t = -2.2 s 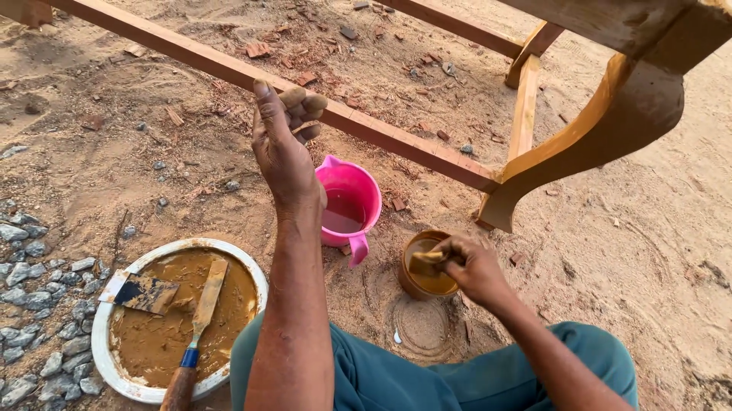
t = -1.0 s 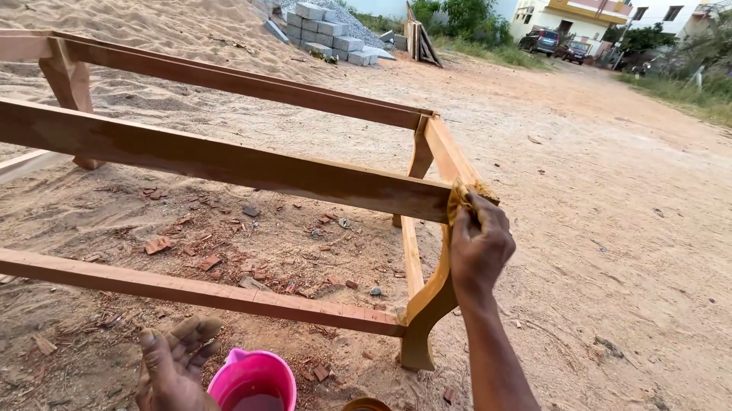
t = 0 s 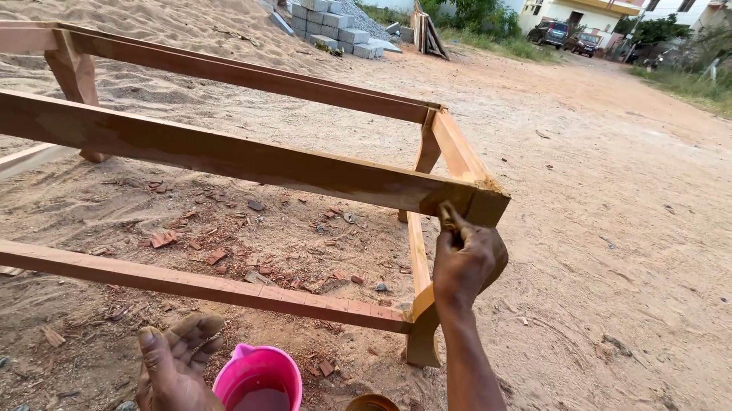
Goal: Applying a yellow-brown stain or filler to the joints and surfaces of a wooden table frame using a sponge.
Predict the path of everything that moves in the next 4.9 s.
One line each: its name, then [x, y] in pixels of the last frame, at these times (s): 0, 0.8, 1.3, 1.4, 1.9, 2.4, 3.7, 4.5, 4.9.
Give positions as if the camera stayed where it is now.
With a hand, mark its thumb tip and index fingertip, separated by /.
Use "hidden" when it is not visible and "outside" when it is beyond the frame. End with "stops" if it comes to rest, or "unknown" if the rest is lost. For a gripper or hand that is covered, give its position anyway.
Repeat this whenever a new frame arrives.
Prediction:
yellow-brown stained sponge: [448, 218] [467, 212] [453, 225] [478, 212] [475, 206] [447, 211] [387, 181] [454, 188] [279, 159]
left hand: [140, 330]/[193, 325] [142, 333]/[198, 322] [140, 337]/[197, 325] [140, 335]/[195, 323] [131, 338]/[187, 324] [123, 341]/[180, 324] [97, 355]/[162, 332] [110, 349]/[174, 330] [98, 349]/[163, 329]
right hand: [449, 230]/[462, 223] [462, 220]/[478, 222] [457, 224]/[470, 225] [471, 217]/[483, 218] [471, 214]/[483, 215] [441, 220]/[454, 211] [393, 185]/[404, 184] [443, 190]/[456, 191] [289, 177]/[296, 171]

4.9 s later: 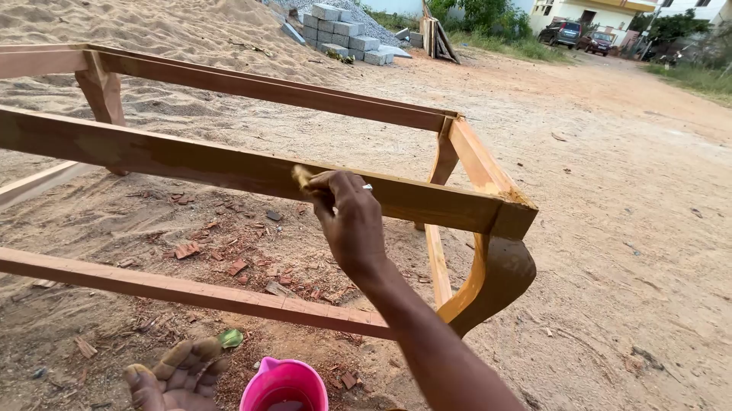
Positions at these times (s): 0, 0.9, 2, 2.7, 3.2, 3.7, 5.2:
yellow-brown stained sponge: [304, 179] [506, 210] [473, 218] [451, 220] [305, 179] [176, 229] outside
left hand: [130, 370]/[191, 349] [141, 373]/[200, 349] [146, 368]/[208, 349] [180, 359]/[230, 339] [168, 364]/[224, 340] [130, 379]/[178, 346] [141, 373]/[198, 345]
right hand: [313, 197]/[320, 191] [520, 214]/[500, 212] [473, 228]/[478, 218] [444, 225]/[459, 217] [300, 190]/[306, 176] [198, 242]/[187, 230] outside

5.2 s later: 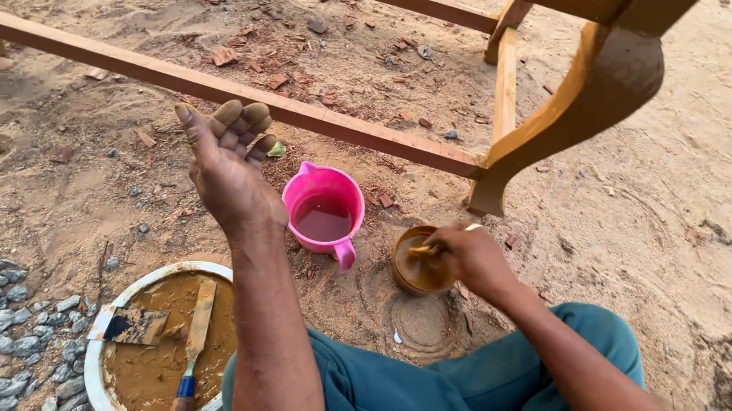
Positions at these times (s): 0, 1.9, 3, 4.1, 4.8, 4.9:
yellow-brown stained sponge: [423, 250] [444, 149] hidden outside outside outside
left hand: [181, 113]/[238, 108] [172, 124]/[233, 111] [203, 132]/[249, 117] [193, 130]/[245, 115] [174, 130]/[228, 115] [176, 131]/[226, 115]
right hand: [443, 253]/[432, 247] [462, 166]/[455, 157] outside outside outside/[512, 6] outside

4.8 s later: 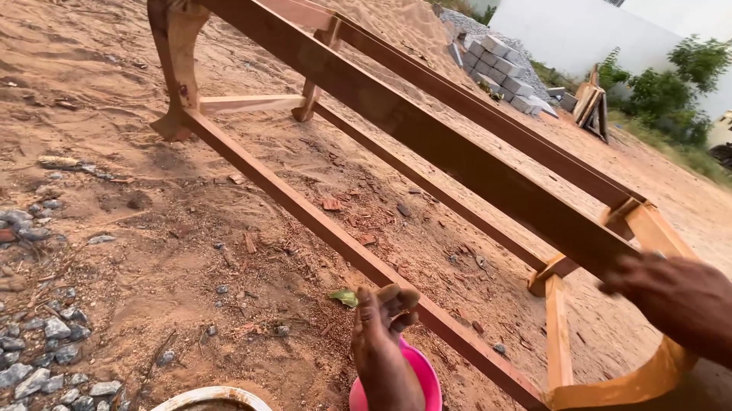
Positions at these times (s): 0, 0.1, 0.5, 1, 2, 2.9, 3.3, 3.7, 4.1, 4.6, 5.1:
left hand: [363, 292]/[401, 295] [362, 292]/[398, 293] [356, 291]/[389, 291] [360, 293]/[392, 293] [339, 301]/[376, 295] [342, 295]/[377, 291] [343, 295]/[375, 289] [347, 291]/[381, 286] [345, 289]/[377, 287] [344, 288]/[376, 283] [337, 282]/[373, 277]
right hand: [641, 295]/[604, 289] [572, 252]/[549, 251] [431, 139]/[430, 138] [536, 208]/[530, 203] [479, 192]/[471, 191] [423, 119]/[413, 125] [566, 249]/[540, 237] [672, 327]/[656, 323] [420, 86]/[416, 94] [486, 143]/[488, 144] [723, 255]/[696, 248]

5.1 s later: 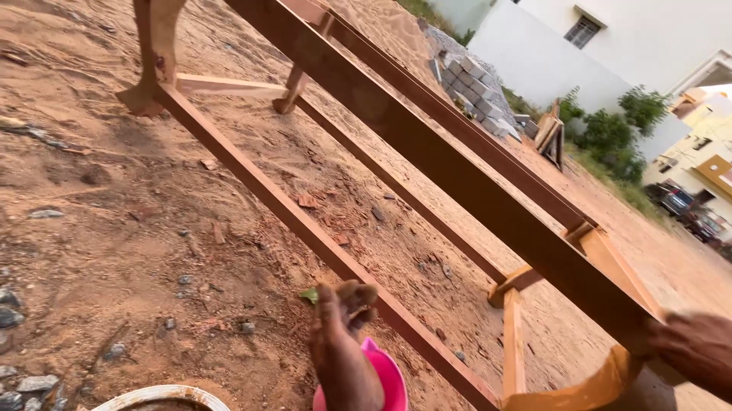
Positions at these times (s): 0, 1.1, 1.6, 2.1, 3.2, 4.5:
left hand: [320, 291]/[356, 289] [307, 294]/[341, 289] [309, 289]/[342, 288] [312, 290]/[345, 290] [325, 287]/[355, 290] [327, 290]/[356, 296]
right hand: [679, 304]/[655, 294] [524, 236]/[499, 226] [656, 374]/[627, 356] [505, 196]/[493, 193] [709, 394]/[670, 377] [584, 361]/[600, 372]

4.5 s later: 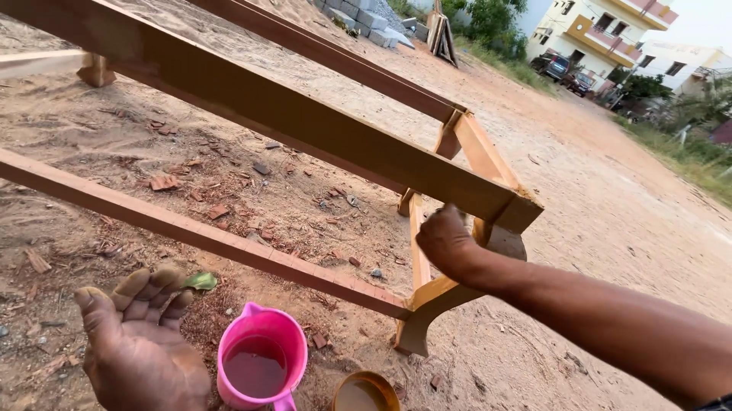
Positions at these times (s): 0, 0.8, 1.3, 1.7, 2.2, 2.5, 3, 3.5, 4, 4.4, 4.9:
yellow-brown stained sponge: hidden hidden [502, 229] [461, 295] [422, 372] [415, 382] [397, 370] [386, 371] [375, 395] outside [374, 396]
left hand: [74, 297]/[141, 283] [60, 299]/[135, 278] [69, 289]/[137, 272] [89, 290]/[150, 273] [163, 274]/[207, 276] [183, 278]/[216, 287] [203, 262]/[230, 266] [225, 287]/[246, 291] [233, 286]/[239, 294] [230, 304]/[203, 301] [210, 339]/[195, 335]
right hand: [443, 235]/[455, 239] [488, 237]/[478, 225] [514, 238]/[498, 226] [476, 302]/[463, 296] [439, 381]/[430, 363] [436, 390]/[428, 365] [404, 378]/[405, 357] [391, 369]/[393, 354] [386, 398]/[385, 374] outside [385, 408]/[383, 389]

